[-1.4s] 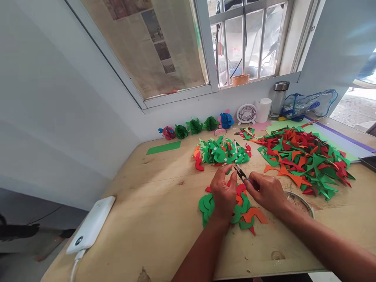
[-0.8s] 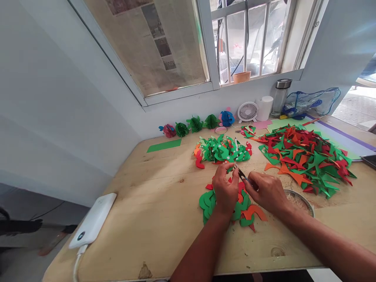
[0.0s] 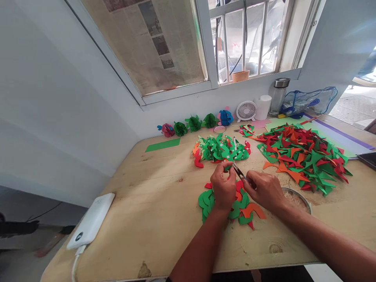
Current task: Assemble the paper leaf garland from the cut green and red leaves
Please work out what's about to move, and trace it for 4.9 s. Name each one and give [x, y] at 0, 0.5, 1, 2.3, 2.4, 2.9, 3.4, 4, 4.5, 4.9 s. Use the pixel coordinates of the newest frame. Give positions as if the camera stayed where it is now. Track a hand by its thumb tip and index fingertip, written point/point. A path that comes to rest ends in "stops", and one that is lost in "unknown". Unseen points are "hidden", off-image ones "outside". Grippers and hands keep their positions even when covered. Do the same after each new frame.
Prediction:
thread snips with black blades and blue handle: [242, 176] [242, 177] [241, 179] [271, 168] [271, 169] [267, 171] hidden hidden hidden hidden
curved green paper leaf: [227, 168] [225, 164] [228, 164] [232, 168] [232, 167] [234, 167] [240, 169] stops
left hand: [231, 168]/[233, 165] [229, 163]/[228, 160] [233, 165]/[232, 161] [239, 170]/[235, 163] [239, 169]/[235, 163] [239, 170]/[237, 163] [245, 174]/[244, 165] stops
right hand: [245, 180]/[251, 186] [245, 181]/[251, 187] [243, 183]/[253, 190] [271, 166]/[276, 172] [272, 165]/[276, 171] [269, 165]/[273, 171] [251, 172]/[248, 171] [251, 170]/[254, 174] [251, 171]/[251, 168] [253, 168]/[253, 163]

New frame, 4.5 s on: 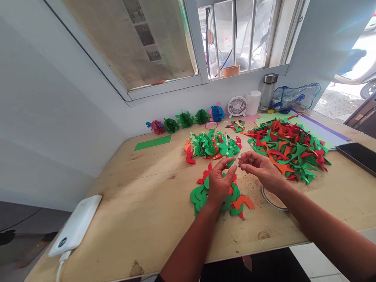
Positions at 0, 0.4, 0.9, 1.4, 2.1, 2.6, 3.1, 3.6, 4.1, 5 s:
curved green paper leaf: [230, 164] [232, 163] [234, 161] [235, 162] [237, 160] [238, 164] [236, 166] [242, 167] [239, 167] [233, 160]
left hand: [236, 167]/[233, 159] [236, 167]/[235, 159] [235, 166]/[231, 165] [238, 166]/[236, 168] [238, 165]/[237, 166] [238, 166]/[238, 167] [235, 167]/[236, 167] [238, 171]/[240, 170] [236, 166]/[238, 169] [233, 166]/[236, 166]
right hand: [240, 164]/[240, 161] [242, 162]/[243, 157] [242, 163]/[240, 150] [241, 164]/[242, 146] [239, 165]/[239, 148] [242, 164]/[239, 151] [239, 168]/[232, 156] [242, 166]/[236, 153] [240, 169]/[232, 158] [239, 169]/[235, 156]

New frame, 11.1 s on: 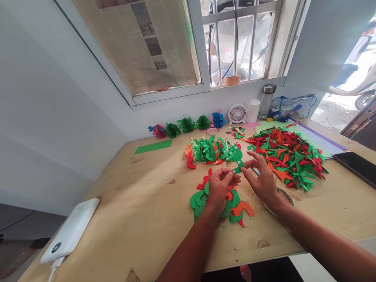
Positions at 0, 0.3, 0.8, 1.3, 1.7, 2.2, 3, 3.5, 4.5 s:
curved green paper leaf: [239, 167] [239, 166] [235, 167] [230, 168] [227, 169] [228, 170] [234, 177] stops
left hand: [235, 170]/[234, 174] [239, 171]/[237, 176] [233, 170]/[227, 162] [233, 171]/[223, 163] [228, 172]/[223, 163] [229, 169]/[223, 161] [237, 172]/[236, 170] [231, 171]/[233, 171] [235, 175]/[239, 171]
right hand: [243, 168]/[247, 152] [244, 169]/[247, 153] [241, 172]/[242, 156] [236, 177]/[235, 162] [234, 179]/[234, 162] [234, 179]/[234, 163] [239, 174]/[238, 160] [238, 173]/[235, 172] [238, 172]/[238, 174]

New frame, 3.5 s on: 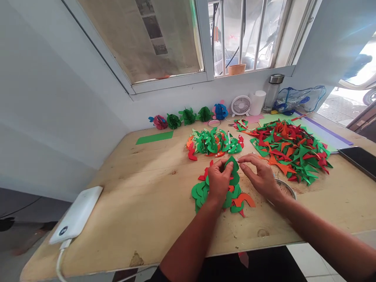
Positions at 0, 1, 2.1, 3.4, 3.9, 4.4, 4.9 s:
curved green paper leaf: [233, 168] [235, 167] [234, 167] [237, 167] [240, 168] [236, 168] [250, 175]
left hand: [233, 163]/[235, 163] [237, 167]/[241, 163] [236, 167]/[241, 166] [241, 166]/[243, 165] [245, 168]/[244, 171] [240, 167]/[239, 170] [251, 175]/[249, 182]
right hand: [241, 165]/[238, 164] [241, 164]/[240, 166] [240, 164]/[238, 167] [243, 161]/[242, 163] [243, 162]/[243, 166] [261, 153]/[258, 152] [257, 156]/[254, 155]

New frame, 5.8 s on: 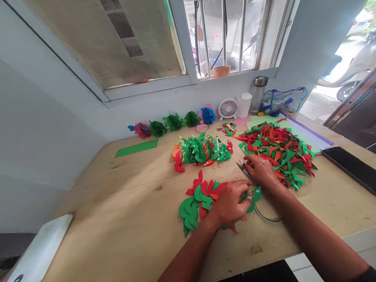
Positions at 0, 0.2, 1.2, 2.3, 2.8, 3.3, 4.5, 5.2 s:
curved green paper leaf: [254, 197] [255, 189] [250, 189] [235, 168] [224, 164] [227, 166] [230, 166] [231, 166]
left hand: [251, 199]/[254, 201] [250, 194]/[255, 193] [248, 196]/[251, 195] [235, 167]/[237, 170] [226, 163]/[228, 166] [229, 166]/[232, 167] [233, 170]/[230, 173] [231, 172]/[232, 175]
right hand: [246, 165]/[243, 161] [248, 165]/[243, 160] [245, 159]/[238, 154] [249, 147]/[250, 139] [234, 170]/[229, 154] [235, 170]/[232, 155] [237, 168]/[233, 156] [238, 169]/[231, 158]

